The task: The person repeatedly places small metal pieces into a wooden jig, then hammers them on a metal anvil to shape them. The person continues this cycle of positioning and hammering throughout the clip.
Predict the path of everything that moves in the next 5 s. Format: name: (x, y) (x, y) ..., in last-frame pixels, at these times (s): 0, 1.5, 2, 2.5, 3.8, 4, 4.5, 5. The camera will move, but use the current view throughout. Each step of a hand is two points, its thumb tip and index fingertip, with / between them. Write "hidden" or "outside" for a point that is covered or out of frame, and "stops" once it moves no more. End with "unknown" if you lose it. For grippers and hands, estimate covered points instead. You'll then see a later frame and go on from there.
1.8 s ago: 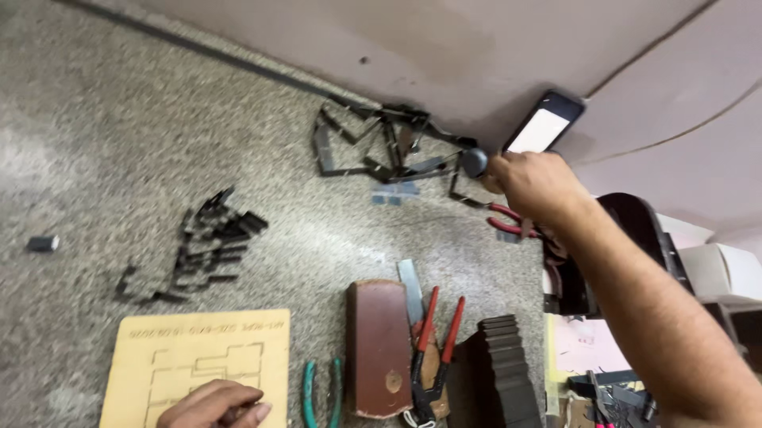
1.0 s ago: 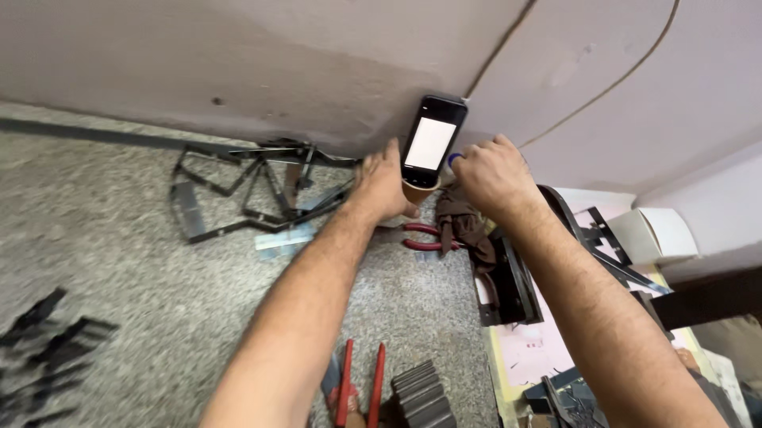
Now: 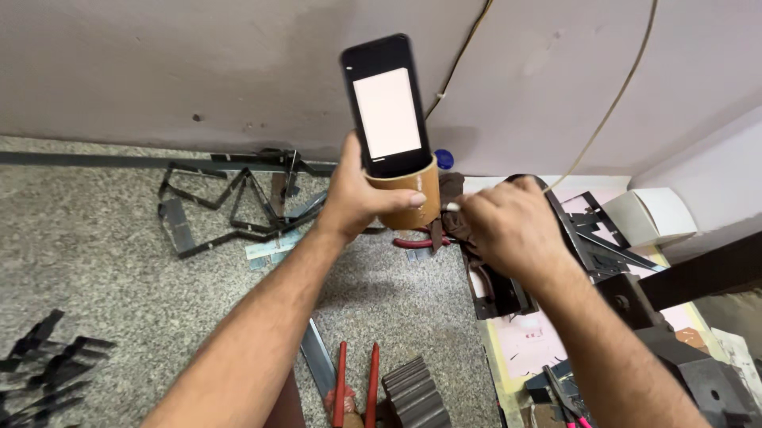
black smartphone: (386, 109) (266, 162) (257, 152) (278, 146) (402, 113) (411, 123) stops
brown tape roll: (407, 197) (336, 186) (338, 198) (346, 207) (399, 172) (402, 178) stops
white charging cable: (577, 160) (515, 189) (395, 182) (441, 191) (427, 174) (412, 208) (411, 210) (412, 215)
left hand: (420, 195)/(384, 130) (316, 172)/(325, 163) (331, 193)/(310, 173) (349, 201)/(302, 169) (406, 178)/(378, 115) (406, 183)/(382, 121) (393, 182)/(375, 133) (395, 187)/(374, 144)
right hand: (469, 206)/(462, 202) (340, 238)/(339, 235) (343, 247)/(341, 250) (355, 257)/(368, 249) (433, 183)/(422, 153) (418, 188)/(419, 145) (416, 182)/(422, 142) (411, 184)/(421, 139)

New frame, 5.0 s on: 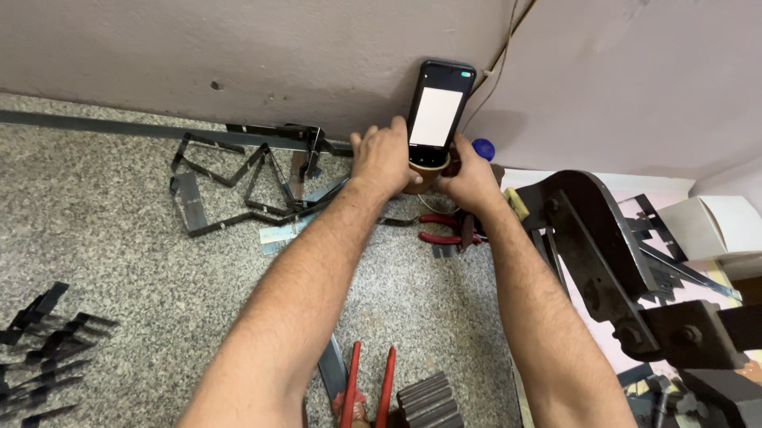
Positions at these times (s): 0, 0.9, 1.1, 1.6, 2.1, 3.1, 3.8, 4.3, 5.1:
brown tape roll: (427, 177) (405, 174) (405, 174) (405, 174) (405, 174) (405, 174) hidden hidden hidden
left hand: (421, 181)/(401, 132) outside unknown
right hand: (438, 179)/(452, 129) (464, 108)/(465, 117) (457, 133)/(466, 139) outside outside outside outside outside outside

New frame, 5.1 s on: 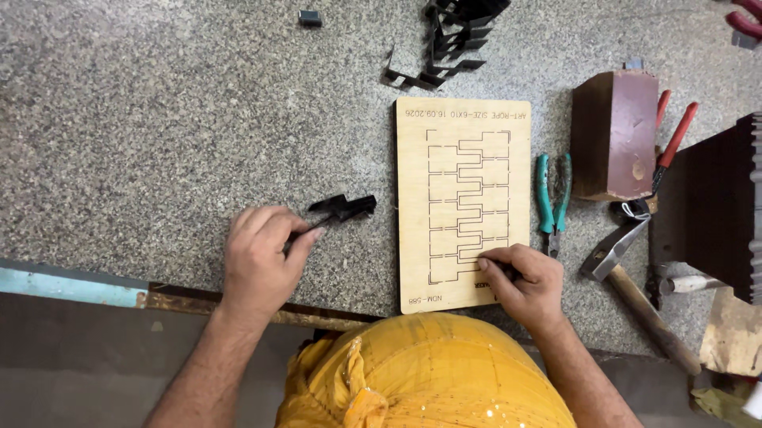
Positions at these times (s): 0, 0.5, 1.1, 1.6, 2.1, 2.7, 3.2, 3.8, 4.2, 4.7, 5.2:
slotted wooden jig board: (464, 204) (464, 204) (464, 204) (460, 206) (435, 189) (429, 188) stops
single bent steel strip: (324, 221) (325, 223) (324, 226) (435, 264) (464, 249) (465, 247) (465, 246) (465, 245) (462, 243) stops
left hand: (318, 231)/(301, 227) (311, 234)/(299, 235) (306, 237)/(301, 239) (395, 268)/(393, 265) (430, 256)/(434, 242) (433, 253)/(439, 248) (433, 252)/(441, 246) (430, 253)/(439, 243) (428, 249)/(431, 241) stops
right hand: (483, 260)/(488, 255) (483, 259)/(488, 256) (482, 260)/(486, 256) (489, 263)/(494, 258) (491, 272)/(494, 259) (488, 267)/(491, 255) (482, 266)/(484, 250) (468, 258)/(475, 251) stops

